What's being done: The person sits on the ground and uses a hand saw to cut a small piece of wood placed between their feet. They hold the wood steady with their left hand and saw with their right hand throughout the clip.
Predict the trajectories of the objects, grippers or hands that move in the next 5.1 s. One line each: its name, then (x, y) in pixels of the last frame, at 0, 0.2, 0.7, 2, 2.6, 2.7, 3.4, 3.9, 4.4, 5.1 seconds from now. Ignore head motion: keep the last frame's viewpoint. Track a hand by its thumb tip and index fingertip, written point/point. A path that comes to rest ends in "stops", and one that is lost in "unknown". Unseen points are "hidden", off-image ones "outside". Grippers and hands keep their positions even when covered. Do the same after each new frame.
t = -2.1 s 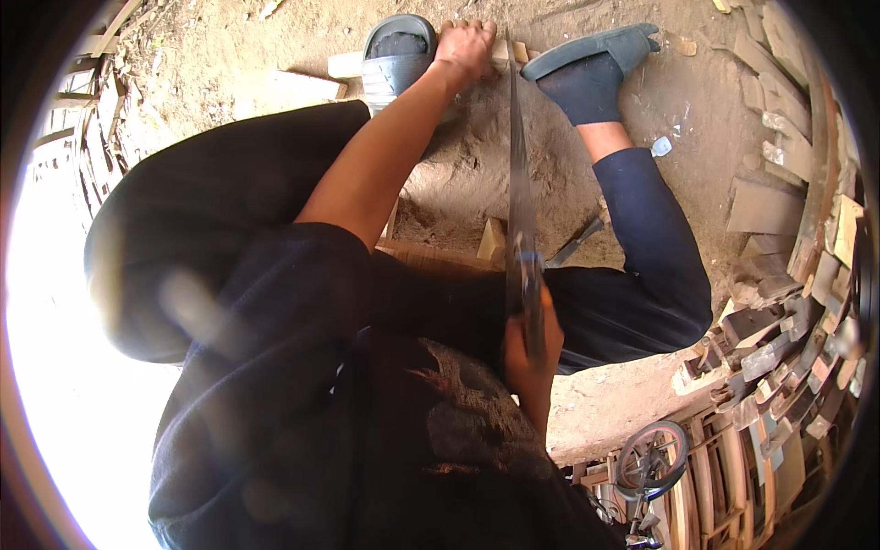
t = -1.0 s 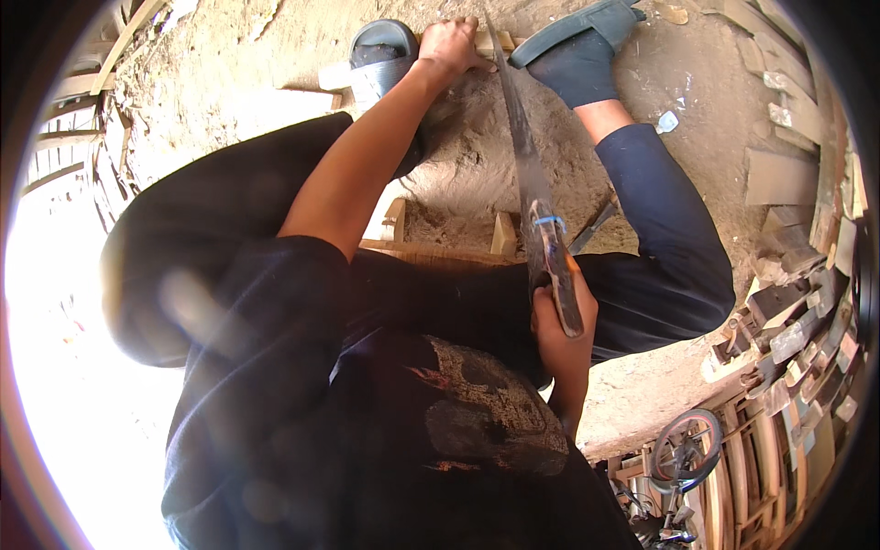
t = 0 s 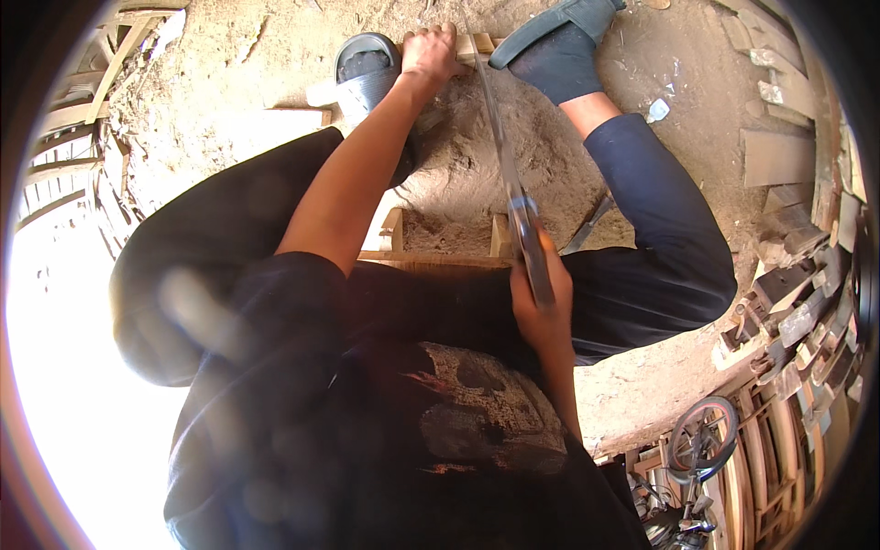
hand saw: (513, 179) (512, 169) (506, 78) (495, 150) (510, 178) (507, 204) (516, 207) (522, 228) (510, 216) (517, 218)
right hand: (526, 270)/(536, 224) (525, 255)/(539, 208) (512, 162)/(525, 127) (499, 227)/(515, 187) (518, 261)/(535, 217) (517, 296)/(529, 251) (528, 301)/(542, 253) (541, 337)/(555, 287) (527, 307)/(536, 255) (531, 309)/(545, 259)

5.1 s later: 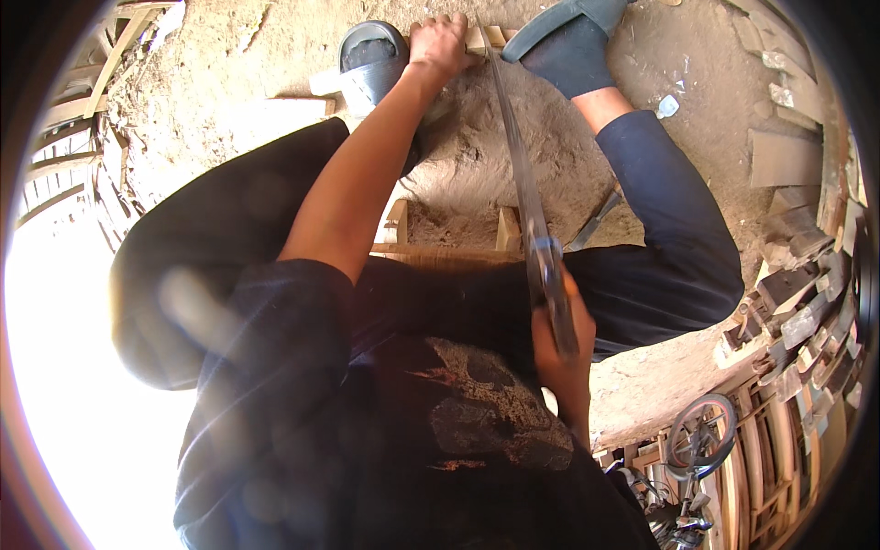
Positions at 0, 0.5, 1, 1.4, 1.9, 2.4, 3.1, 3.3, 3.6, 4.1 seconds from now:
hand saw: (532, 213) (527, 159) (528, 171) (522, 125) (533, 99) (505, 78) (509, 82) (504, 76) (503, 92) (508, 116)
left hand: (477, 62)/(455, 24) (478, 60)/(454, 22) (435, 18)/(422, 15) (453, 11)/(443, 26) (465, 19)/(447, 18) (467, 27)/(449, 22) (463, 20)/(451, 23) (459, 18)/(450, 25) (458, 25)/(448, 31) (451, 39)/(451, 33)
right hand: (543, 307)/(560, 256) (536, 260)/(544, 218) (546, 269)/(559, 222) (538, 206)/(548, 165) (537, 186)/(552, 148) (513, 152)/(526, 112) (517, 157)/(527, 117) (514, 151)/(524, 110) (512, 174)/(525, 128) (516, 199)/(529, 150)

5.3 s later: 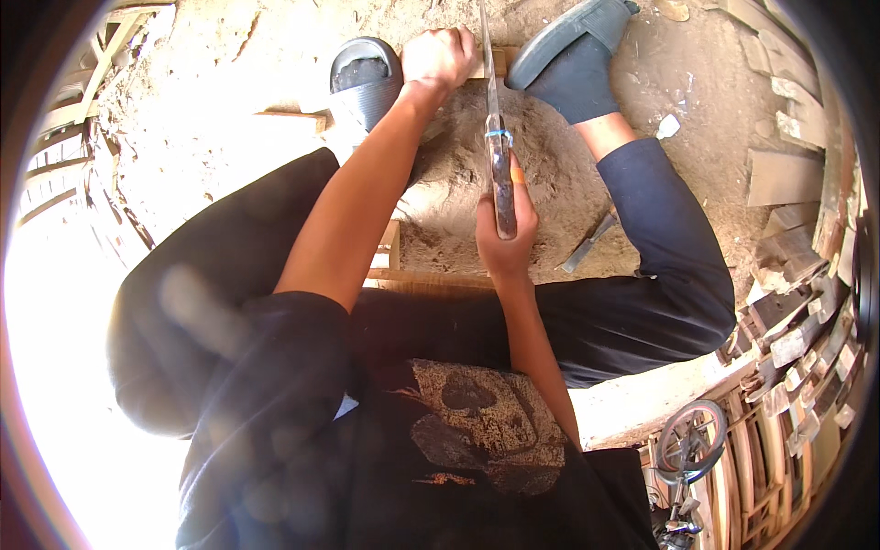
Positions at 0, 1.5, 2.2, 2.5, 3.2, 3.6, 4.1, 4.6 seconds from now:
hand saw: (495, 118) (512, 130) (508, 113) (513, 118) (506, 114) (508, 84) (491, 122) (520, 91)
short wooden batten being cut: (480, 65) (495, 63) (490, 63) (498, 65) (487, 60) (494, 59) (482, 60) (504, 64)
left hand: (464, 46)/(453, 46) (476, 49)/(472, 26) (470, 50)/(466, 31) (483, 40)/(473, 43) (478, 29)/(462, 39) (480, 25)/(462, 38) (473, 24)/(453, 40) (494, 30)/(479, 44)
right hand: (490, 203)/(510, 157) (509, 214)/(525, 173) (502, 200)/(521, 155) (505, 201)/(525, 154) (498, 181)/(525, 138) (487, 161)/(527, 113) (480, 196)/(506, 151) (509, 160)/(527, 120)

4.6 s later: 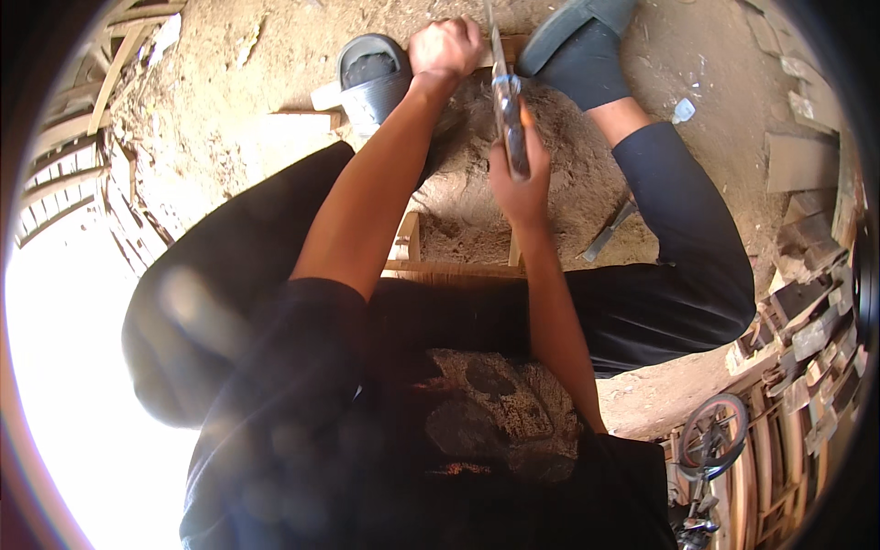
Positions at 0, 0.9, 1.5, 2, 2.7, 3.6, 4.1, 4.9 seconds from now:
hand saw: (503, 80) (501, 115) (503, 98) (495, 101) (494, 88) (506, 101) (496, 92) (500, 74)
left hand: (471, 24)/(459, 39) (465, 27)/(458, 35) (475, 35)/(466, 41) (460, 27)/(453, 37) (463, 33)/(456, 37) (471, 41)/(465, 34) (458, 43)/(453, 30) (467, 37)/(459, 33)
right hand: (502, 150)/(515, 108) (500, 191)/(516, 150) (505, 168)/(518, 123) (495, 185)/(508, 139) (494, 161)/(506, 117) (505, 177)/(518, 138) (499, 161)/(511, 119) (499, 156)/(514, 112)

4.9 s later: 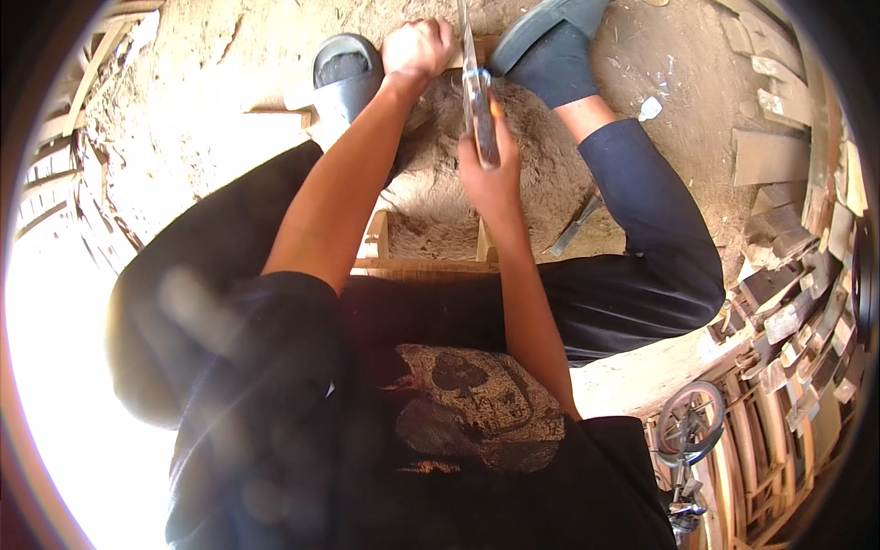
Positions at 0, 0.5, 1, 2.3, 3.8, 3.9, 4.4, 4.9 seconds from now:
hand saw: (473, 74) (468, 130) (470, 72) (470, 97) (470, 69) (465, 97) (469, 111) (468, 79)
right hand: (469, 154)/(485, 111) (470, 185)/(491, 140) (468, 150)/(479, 109) (472, 177)/(481, 141) (468, 149)/(480, 107) (464, 175)/(476, 131) (468, 188)/(482, 145) (466, 149)/(477, 104)

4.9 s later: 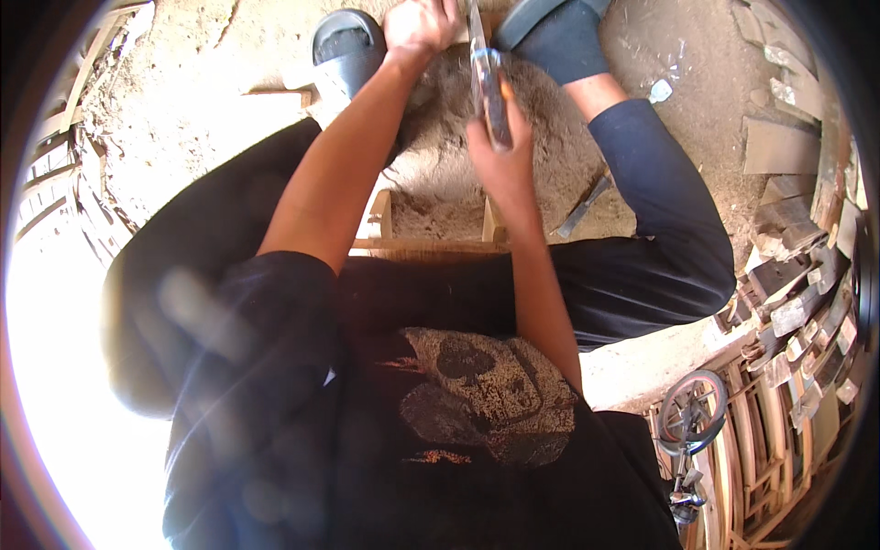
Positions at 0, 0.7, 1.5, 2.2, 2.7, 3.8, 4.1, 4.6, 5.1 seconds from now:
hand saw: (481, 58) (506, 113) (524, 123) (529, 119) (492, 108) (484, 100) (504, 101) (486, 96) (474, 79)
short wooden batten being cut: (461, 32) (471, 37) (456, 34) (457, 29) (457, 36) (457, 30) (471, 36) (445, 38) (444, 39)
left hand: (450, 11)/(440, 14) (453, 15)/(445, 12) (457, 39)/(443, 18) (463, 49)/outside (451, 49)/(439, 27) (452, 45)/(442, 24) (448, 50)/(473, 12) (432, 60)/(440, 21) (448, 58)/(430, 22)
right hand: (477, 129)/(490, 84) (513, 210)/(533, 163) (527, 227)/(549, 180) (528, 221)/(550, 175) (495, 204)/(517, 159) (483, 183)/(502, 139) (504, 190)/(525, 148) (495, 189)/(514, 144) (476, 169)/(497, 120)

